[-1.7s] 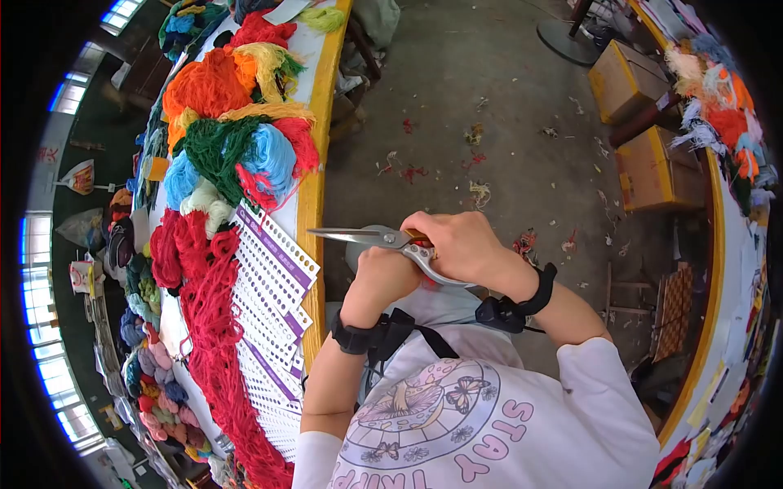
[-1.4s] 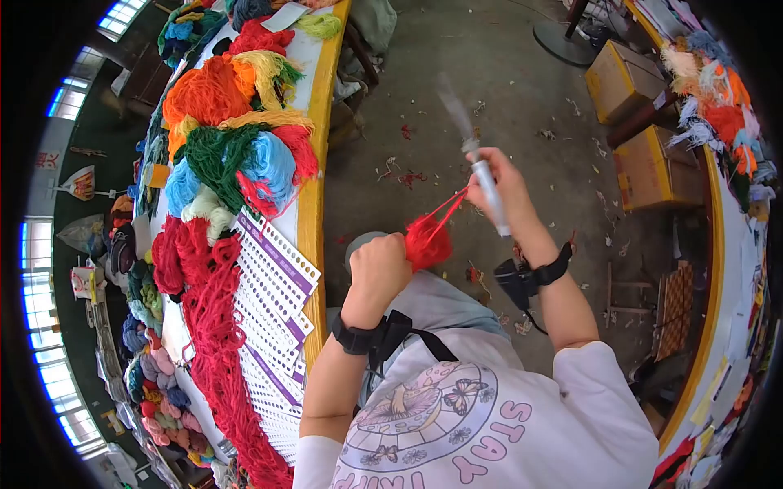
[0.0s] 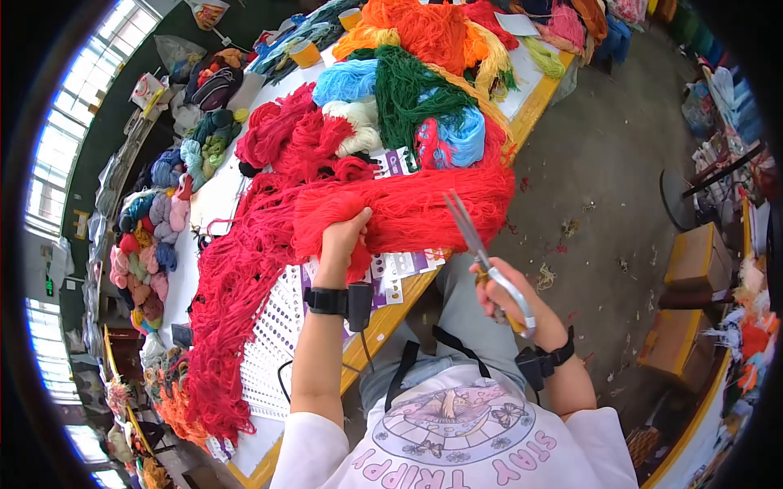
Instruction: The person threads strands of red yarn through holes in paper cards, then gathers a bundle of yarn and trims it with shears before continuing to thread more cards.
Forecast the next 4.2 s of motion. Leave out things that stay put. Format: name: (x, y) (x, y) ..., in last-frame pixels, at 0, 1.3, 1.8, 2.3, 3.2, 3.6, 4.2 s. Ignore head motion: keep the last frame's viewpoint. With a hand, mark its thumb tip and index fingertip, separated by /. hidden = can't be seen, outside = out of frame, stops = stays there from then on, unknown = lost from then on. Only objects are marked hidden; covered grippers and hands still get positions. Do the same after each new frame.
large metal shears: (487, 267) (412, 255) (407, 253) (529, 127) (507, 90) stops
bright red yarn bundle: (398, 214) (392, 209) (393, 211) (391, 203) (322, 208) (305, 222) hidden
left hand: (368, 210)/(367, 221) (355, 206)/(363, 207) (362, 209)/(368, 208) (304, 196)/(315, 184) (231, 201)/(237, 186) (195, 201)/(197, 192) unknown
right hand: (488, 282)/(475, 274) (412, 252)/(402, 271) (416, 242)/(396, 267) (508, 139)/(527, 136) (385, 201)/(376, 202) (405, 212)/(405, 199) (584, 250)/(587, 246)

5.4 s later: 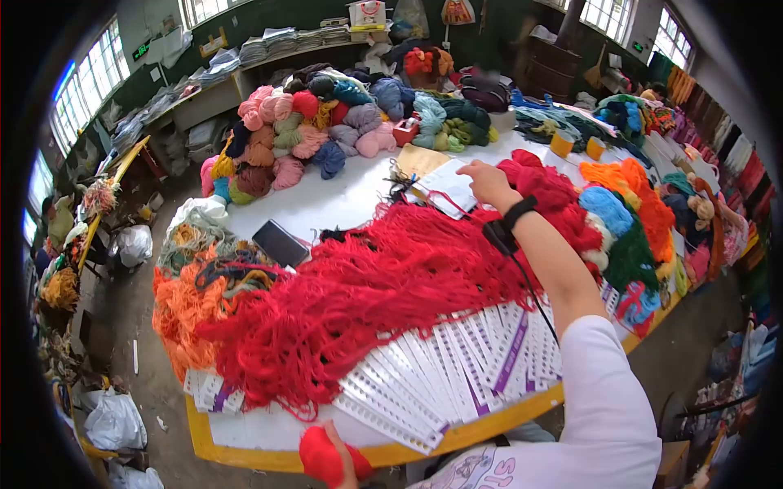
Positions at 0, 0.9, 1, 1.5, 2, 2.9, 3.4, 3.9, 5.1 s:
bright red yarn bundle: (328, 456) (371, 456) (376, 455) (374, 458) (359, 484) (376, 482) (350, 470) (337, 463) (304, 458)
white printed pattern sheet: (450, 187) (451, 196) (454, 183) (434, 277) stops
left hand: (329, 426)/(328, 430) (390, 423)/(383, 416) (396, 423)/(389, 415) (392, 428)/(382, 421) (352, 465)/(345, 454) (381, 468)/(379, 430) (353, 443)/(363, 425) (341, 433)/(342, 423) (315, 428)/(323, 423)
right hand: (476, 186)/(463, 176) (450, 171)/(445, 171) (461, 153)/(457, 151) (465, 292)/(451, 283) (466, 326)/(457, 306) (394, 453)/(388, 450) (376, 429)/(369, 431) (356, 432)/(354, 428) (341, 385)/(332, 377)

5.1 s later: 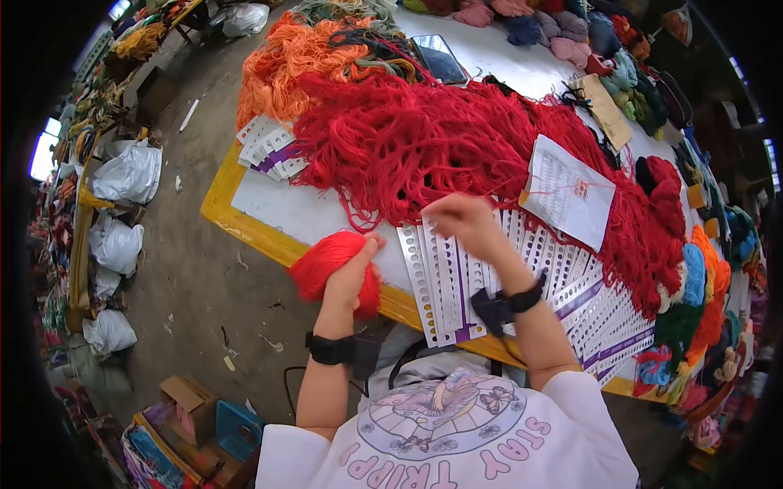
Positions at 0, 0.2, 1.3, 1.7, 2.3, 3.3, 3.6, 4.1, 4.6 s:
bright red yarn bundle: (330, 267) (347, 262) (371, 260) (226, 287) (343, 248) (335, 248) (357, 248) stops
left hand: (371, 239)/(379, 240) (400, 240)/(399, 241) (407, 241)/(403, 237) (195, 252)/(198, 242) (384, 204)/(410, 200) (396, 221)/(404, 224) (415, 222)/(419, 230) (410, 216)/(416, 221) (414, 224)/(423, 220)
right hand: (442, 210)/(434, 197) (417, 228)/(413, 211) (420, 222)/(421, 209) (414, 220)/(417, 210) (421, 218)/(413, 216) (450, 207)/(445, 203) (436, 215)/(437, 205) stops

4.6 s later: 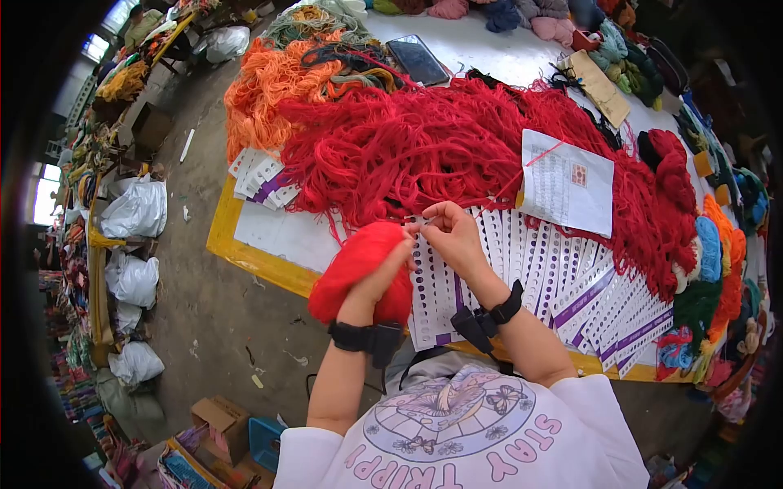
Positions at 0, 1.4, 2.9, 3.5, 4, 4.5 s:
bright red yarn bundle: (358, 269) (360, 280) (136, 370) (222, 204) (329, 212) (328, 212)
left hand: (408, 240)/(418, 234) (406, 264)/(403, 252) unknown
right hand: (425, 227)/(425, 216) (422, 224)/(427, 206) (297, 182)/(288, 172) (454, 185)/(455, 175) (439, 231)/(434, 229) (439, 233)/(434, 232)

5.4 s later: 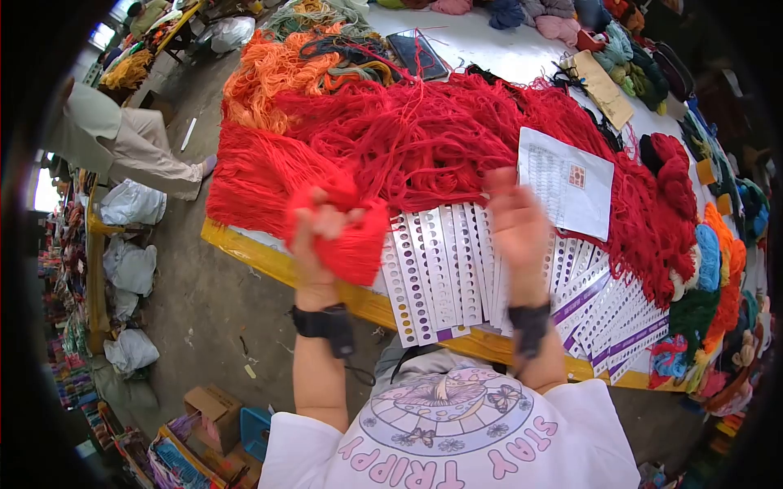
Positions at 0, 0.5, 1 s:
left hand: (313, 209)/(335, 201) (408, 226)/(407, 224) (405, 230)/(404, 226)
right hand: (547, 198)/(539, 188) (446, 200)/(443, 200) (423, 202)/(424, 191)

